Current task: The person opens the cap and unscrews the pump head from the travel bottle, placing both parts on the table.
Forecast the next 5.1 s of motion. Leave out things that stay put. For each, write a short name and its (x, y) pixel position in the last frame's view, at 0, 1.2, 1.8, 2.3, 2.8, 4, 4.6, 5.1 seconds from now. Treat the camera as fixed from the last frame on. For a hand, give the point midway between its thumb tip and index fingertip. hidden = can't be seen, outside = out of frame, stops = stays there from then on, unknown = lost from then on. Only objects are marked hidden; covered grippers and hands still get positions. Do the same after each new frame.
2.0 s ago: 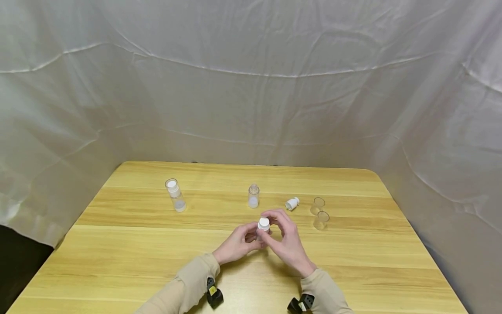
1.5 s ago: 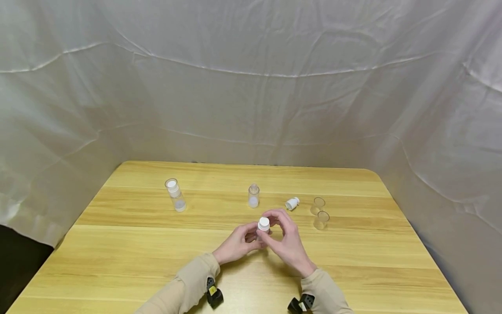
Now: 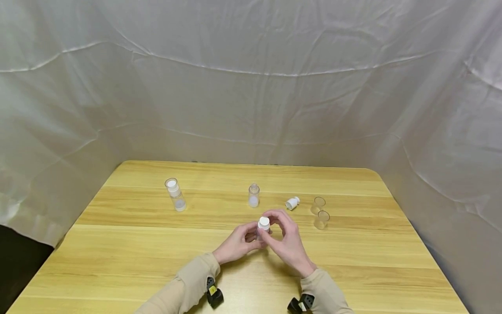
white pump head: (264, 224) (264, 224) (264, 224) (264, 224) (268, 218) (292, 217) stops
right hand: (262, 223) (261, 224) (261, 225) (261, 222) (269, 218) (291, 217) (296, 213) (296, 216)

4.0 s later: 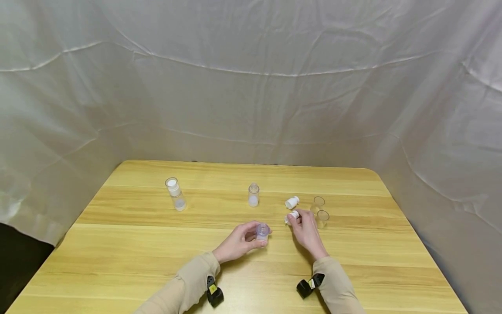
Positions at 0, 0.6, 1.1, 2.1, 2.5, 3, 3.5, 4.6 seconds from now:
clear travel bottle body: (262, 233) (262, 233) (262, 233) (257, 223) (254, 208) stops
left hand: (270, 236) (270, 236) (270, 236) (265, 224) (259, 210) (260, 209) (256, 208) (197, 188)
right hand: (290, 217) (295, 213) (296, 215) (292, 216) (290, 217) (290, 217) (289, 217) (284, 230)

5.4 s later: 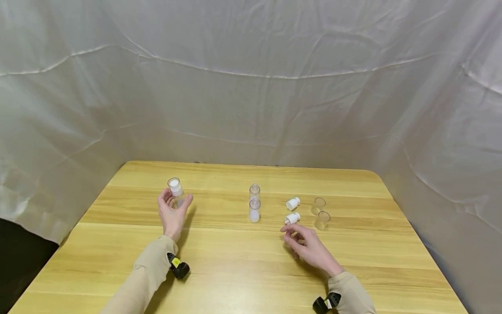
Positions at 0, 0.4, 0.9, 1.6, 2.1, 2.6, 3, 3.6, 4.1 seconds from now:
clear travel bottle body: (179, 202) (179, 202) (186, 205) (248, 233) (257, 238) stops
white pump head: (176, 188) (176, 188) (185, 191) (249, 218) (259, 224) stops
clear plastic cap: (175, 185) (175, 185) (184, 188) (249, 216) (258, 223) (258, 224) (259, 223) (259, 223) (270, 213)
left hand: (181, 193) (182, 195) (193, 198) (253, 227) (262, 233) stops
right hand: (284, 236) (283, 236) (283, 237) (278, 231) (266, 228) (259, 226) (259, 225) (259, 225) (269, 216)

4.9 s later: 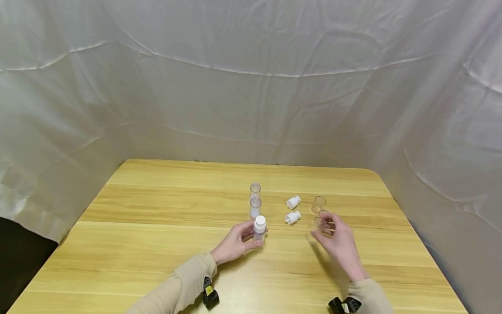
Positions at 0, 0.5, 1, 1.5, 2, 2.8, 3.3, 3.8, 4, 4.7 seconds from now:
clear plastic cap: (318, 225) (326, 230) stops
right hand: (317, 225) (325, 231) (327, 234) (330, 237) (316, 251) (266, 226) (260, 225) stops

